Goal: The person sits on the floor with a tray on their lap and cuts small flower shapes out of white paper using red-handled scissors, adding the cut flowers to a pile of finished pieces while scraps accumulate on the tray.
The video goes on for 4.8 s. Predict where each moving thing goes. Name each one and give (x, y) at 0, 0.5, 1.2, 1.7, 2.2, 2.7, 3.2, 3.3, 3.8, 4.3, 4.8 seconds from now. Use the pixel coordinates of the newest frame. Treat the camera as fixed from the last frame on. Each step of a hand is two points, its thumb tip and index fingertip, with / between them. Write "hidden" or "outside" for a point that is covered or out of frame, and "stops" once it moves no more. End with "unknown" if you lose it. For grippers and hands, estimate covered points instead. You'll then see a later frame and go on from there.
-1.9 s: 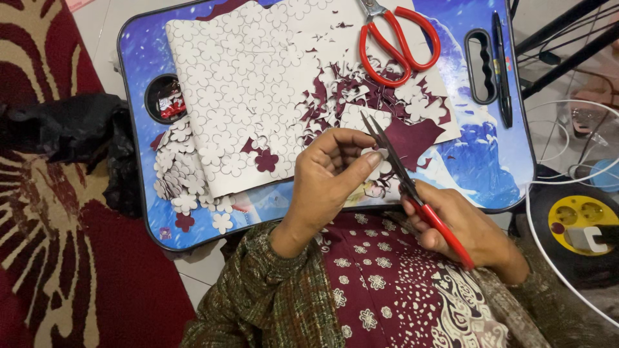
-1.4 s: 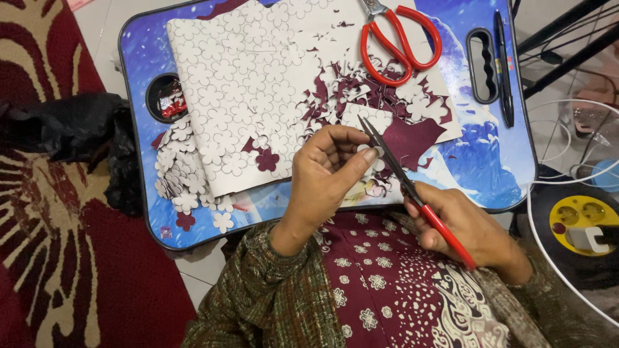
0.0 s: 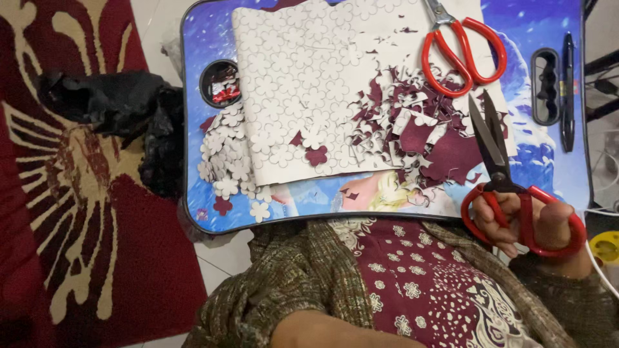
red-handled scissors with dark blades: (505, 186) (506, 194) (470, 203) (440, 204) (437, 208) stops
white paper piece with flower outline: hidden hidden (406, 119) (413, 134) (414, 152) (414, 156) (414, 158) (414, 159) (413, 156) (400, 157) (408, 162)
left hand: outside outside (401, 124)/(408, 116) (409, 145)/(406, 130) (409, 165)/(400, 144) (410, 168)/(402, 148) (411, 168)/(404, 149) (411, 168)/(405, 149) (406, 171)/(400, 143) (394, 163)/(399, 138) (403, 168)/(389, 131)
right hand: (568, 204)/(486, 222) (576, 211)/(501, 220) (497, 240)/(450, 221) (443, 254)/(421, 213) (438, 253)/(416, 208) (434, 253)/(417, 194) (440, 248)/(414, 200) (440, 247)/(414, 208) (446, 254)/(426, 230) (444, 260)/(429, 239) (441, 255)/(414, 219)

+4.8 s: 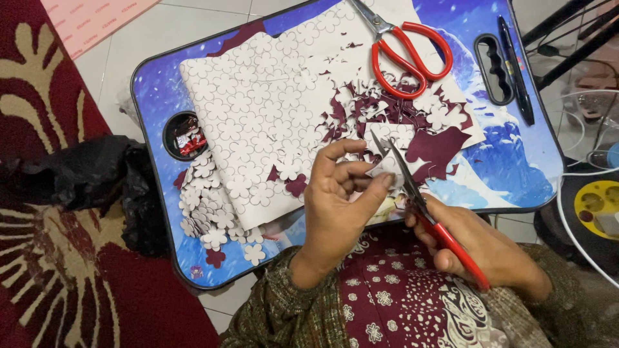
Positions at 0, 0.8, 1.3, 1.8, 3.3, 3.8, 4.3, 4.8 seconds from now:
white paper piece with flower outline: (387, 170) (386, 174) (386, 171) (393, 168) (402, 183) (393, 182) (381, 177) (371, 176)
left hand: (384, 178)/(361, 144) (378, 182)/(354, 139) (375, 180)/(353, 141) (393, 182)/(382, 167) (405, 191)/(398, 175) (390, 189)/(381, 165) (380, 187)/(371, 149) (369, 179)/(338, 131)
right hand: (442, 257)/(408, 221) (446, 267)/(427, 238) (443, 264)/(431, 242) (442, 255)/(401, 218) (448, 255)/(399, 194) (452, 253)/(418, 232) (449, 260)/(427, 243) (446, 262)/(432, 247)

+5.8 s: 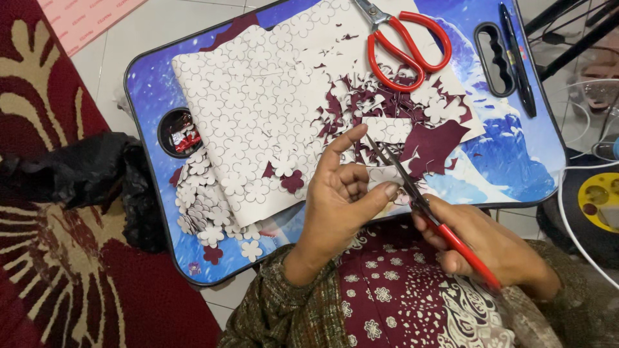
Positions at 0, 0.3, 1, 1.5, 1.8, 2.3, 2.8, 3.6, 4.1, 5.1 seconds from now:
white paper piece with flower outline: (385, 180) (379, 177) (369, 174) (371, 174) (392, 178) (398, 175) (400, 181) (384, 179) (373, 176) (380, 173)
left hand: (390, 189)/(361, 128) (382, 186)/(347, 124) (363, 180)/(326, 125) (367, 180)/(344, 137) (393, 188)/(380, 163) (402, 189)/(393, 173) (401, 188)/(395, 168) (379, 184)/(369, 158) (370, 178)/(359, 154) (384, 184)/(364, 138)
right hand: (450, 261)/(420, 227) (453, 264)/(430, 237) (445, 269)/(437, 242) (441, 264)/(423, 236) (446, 251)/(401, 219) (444, 249)/(408, 225) (449, 252)/(401, 210) (451, 255)/(426, 238) (448, 258)/(434, 241) (442, 261)/(410, 217)

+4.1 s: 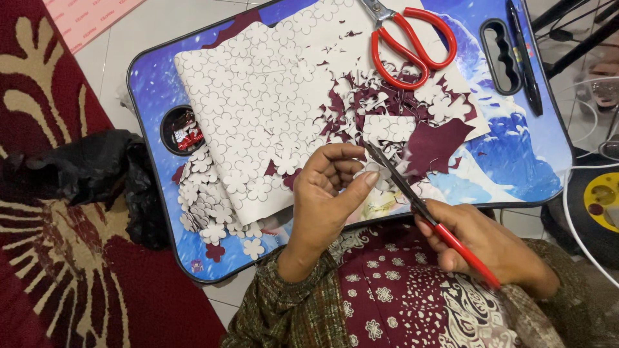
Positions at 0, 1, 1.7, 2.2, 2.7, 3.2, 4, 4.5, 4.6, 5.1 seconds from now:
white paper piece with flower outline: (375, 175) (382, 172) (384, 175) (378, 176) (371, 177) (379, 175) (402, 174) (404, 174) (404, 174) (393, 171)
left hand: (372, 177)/(362, 152) (387, 183)/(367, 136) (389, 186)/(373, 144) (383, 190)/(367, 141) (373, 185)/(353, 135) (375, 184)/(358, 139) (401, 183)/(395, 173) (403, 185)/(398, 180) (404, 184)/(398, 180) (389, 179)/(385, 172)
right hand: (451, 258)/(437, 241) (444, 261)/(412, 216) (448, 262)/(418, 221) (445, 266)/(431, 233) (443, 269)/(431, 236) (441, 269)/(423, 231) (452, 252)/(400, 209) (449, 251)/(403, 214) (449, 250)/(408, 218) (449, 252)/(423, 228)

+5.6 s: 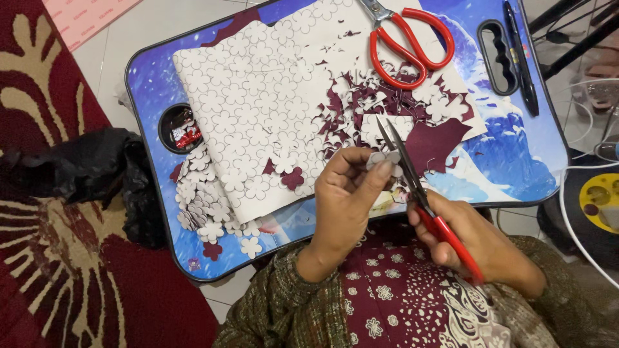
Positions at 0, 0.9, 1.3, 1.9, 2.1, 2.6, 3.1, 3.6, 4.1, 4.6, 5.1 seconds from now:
white paper piece with flower outline: (385, 163) (385, 170) (376, 168) (372, 160) (379, 166) (378, 170) (372, 171) (384, 166) (395, 172) (402, 173) (403, 172)
left hand: (383, 167)/(382, 160) (383, 175)/(376, 159) (370, 170)/(364, 154) (373, 171)/(357, 140) (380, 176)/(366, 143) (378, 181)/(362, 142) (371, 176)/(352, 134) (376, 171)/(369, 149) (388, 181)/(384, 161) (397, 183)/(393, 176) (400, 183)/(394, 180)
right hand: (442, 245)/(417, 226) (452, 251)/(423, 231) (449, 257)/(429, 238) (438, 259)/(426, 232) (440, 258)/(418, 224) (447, 263)/(432, 234) (442, 267)/(434, 237) (442, 259)/(407, 217) (445, 249)/(409, 219) (449, 252)/(398, 202) (443, 247)/(402, 210)

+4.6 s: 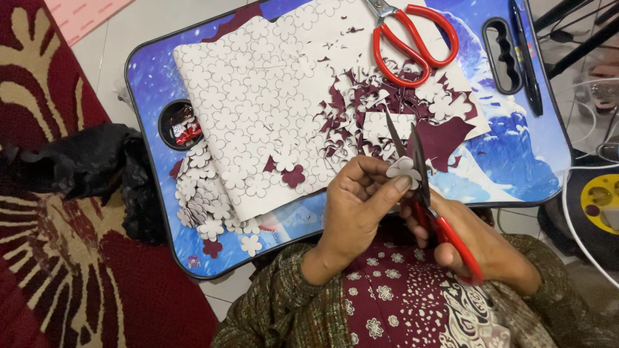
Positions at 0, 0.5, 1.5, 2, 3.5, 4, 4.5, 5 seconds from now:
white paper piece with flower outline: (403, 172) (405, 171) (379, 171) (378, 166) (374, 164) (388, 174) (382, 169) (375, 167)
left hand: (399, 182)/(394, 175) (402, 182)/(395, 179) (371, 172)/(369, 167) (374, 167)/(372, 158) (374, 169)/(356, 137) (393, 185)/(374, 143) (383, 179)/(361, 134) (371, 175)/(345, 131)
right hand: (451, 251)/(399, 201) (445, 247)/(403, 209) (446, 256)/(430, 233) (443, 254)/(413, 224) (444, 260)/(430, 235) (444, 256)/(416, 218) (450, 264)/(434, 234) (445, 263)/(435, 235)

